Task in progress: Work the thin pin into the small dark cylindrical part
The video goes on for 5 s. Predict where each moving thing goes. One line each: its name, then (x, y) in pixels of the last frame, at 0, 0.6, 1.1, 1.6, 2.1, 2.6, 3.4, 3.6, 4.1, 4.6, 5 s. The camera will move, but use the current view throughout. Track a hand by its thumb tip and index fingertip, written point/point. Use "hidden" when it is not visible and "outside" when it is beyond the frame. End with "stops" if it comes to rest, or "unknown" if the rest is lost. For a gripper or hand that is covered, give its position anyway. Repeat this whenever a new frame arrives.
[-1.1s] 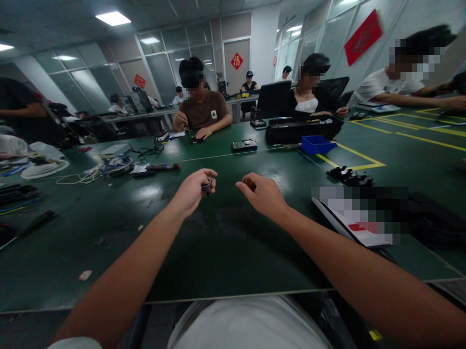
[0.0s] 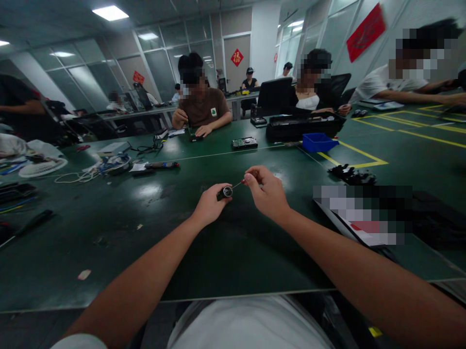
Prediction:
thin metal pin tool with red handle: (242, 181) (246, 184) (247, 184) (251, 179) (248, 179) (246, 180) (246, 182) (247, 183) (253, 178) (254, 177) (250, 180)
right hand: (247, 175)/(245, 176) (247, 174)/(246, 182) (249, 172)/(245, 176) (259, 163)/(254, 173) (252, 170)/(250, 173) (250, 171)/(248, 174) (250, 174)/(244, 172) (250, 173)/(244, 173) (259, 162)/(257, 172) (261, 165)/(258, 172) (253, 171)/(251, 175)

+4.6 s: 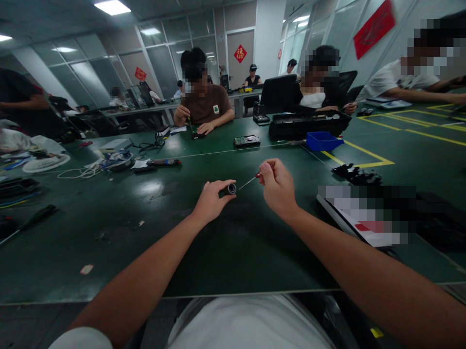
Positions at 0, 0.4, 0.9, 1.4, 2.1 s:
small dark cylindrical part with silver rim: (228, 190) (229, 192) (228, 192) (214, 180) (220, 197)
small metal ring: hidden hidden (238, 201) (238, 201) (222, 199)
left hand: (234, 195)/(236, 182) (234, 197)/(237, 184) (233, 198)/(235, 185) (222, 181)/(220, 175) (227, 201)/(225, 199)
right hand: (265, 163)/(261, 170) (256, 169)/(254, 173) (254, 169)/(253, 174) (250, 171)/(250, 175) (247, 173)/(247, 179)

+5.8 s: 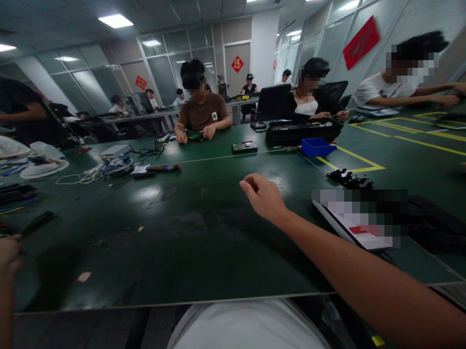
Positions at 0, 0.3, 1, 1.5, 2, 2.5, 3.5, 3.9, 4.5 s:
small dark cylindrical part with silver rim: hidden hidden (221, 192) (229, 199) (225, 197) stops
thin metal pin tool with red handle: hidden hidden (254, 182) (248, 184) stops
right hand: (241, 182)/(243, 187) (239, 183)/(241, 188) (262, 169)/(257, 174) (251, 175)/(249, 178) (250, 180)/(245, 182) (250, 179)/(243, 176) (253, 172)/(250, 178) (252, 174)/(250, 178) (248, 180)/(245, 184)

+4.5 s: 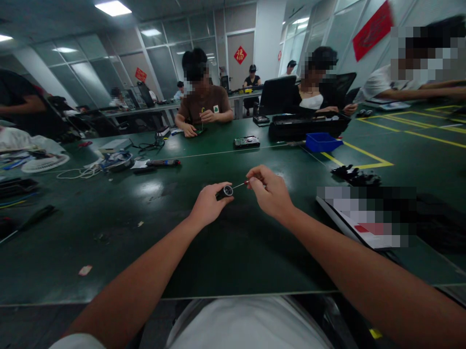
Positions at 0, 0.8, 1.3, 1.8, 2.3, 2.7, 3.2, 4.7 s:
right hand: (250, 176)/(246, 180) (250, 173)/(249, 172) (257, 165)/(255, 172) (249, 168)/(253, 178) (248, 169)/(254, 182) (249, 175)/(247, 181) (251, 173)/(244, 169) (254, 170)/(252, 174)

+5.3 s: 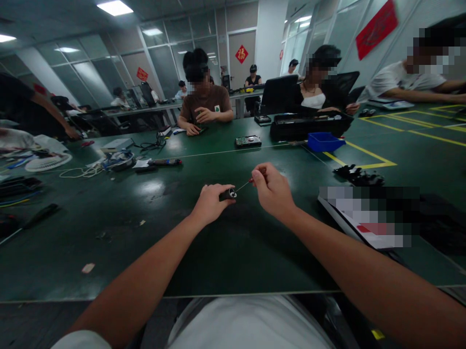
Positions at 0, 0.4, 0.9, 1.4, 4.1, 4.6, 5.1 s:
small dark cylindrical part with silver rim: (228, 195) (225, 191) (216, 185) hidden hidden hidden hidden
left hand: (234, 200)/(235, 187) (232, 195)/(232, 184) (228, 184)/(225, 184) (239, 201)/(240, 196) unknown
right hand: (254, 171)/(253, 175) (254, 170)/(253, 175) (247, 173)/(251, 179) (246, 175)/(249, 181) (241, 182)/(244, 186) stops

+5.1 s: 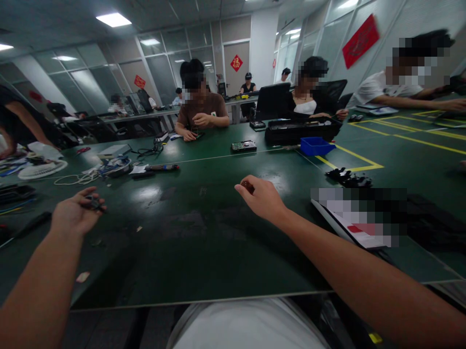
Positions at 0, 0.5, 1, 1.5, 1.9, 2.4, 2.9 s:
small dark cylindrical part with silver rim: hidden (190, 187) (225, 195) stops
right hand: (237, 186)/(241, 190) (239, 185)/(242, 189) (238, 186)/(241, 189) (249, 175)/(246, 178) (246, 177)/(245, 180) (247, 179)/(244, 182) (247, 176)/(240, 175)

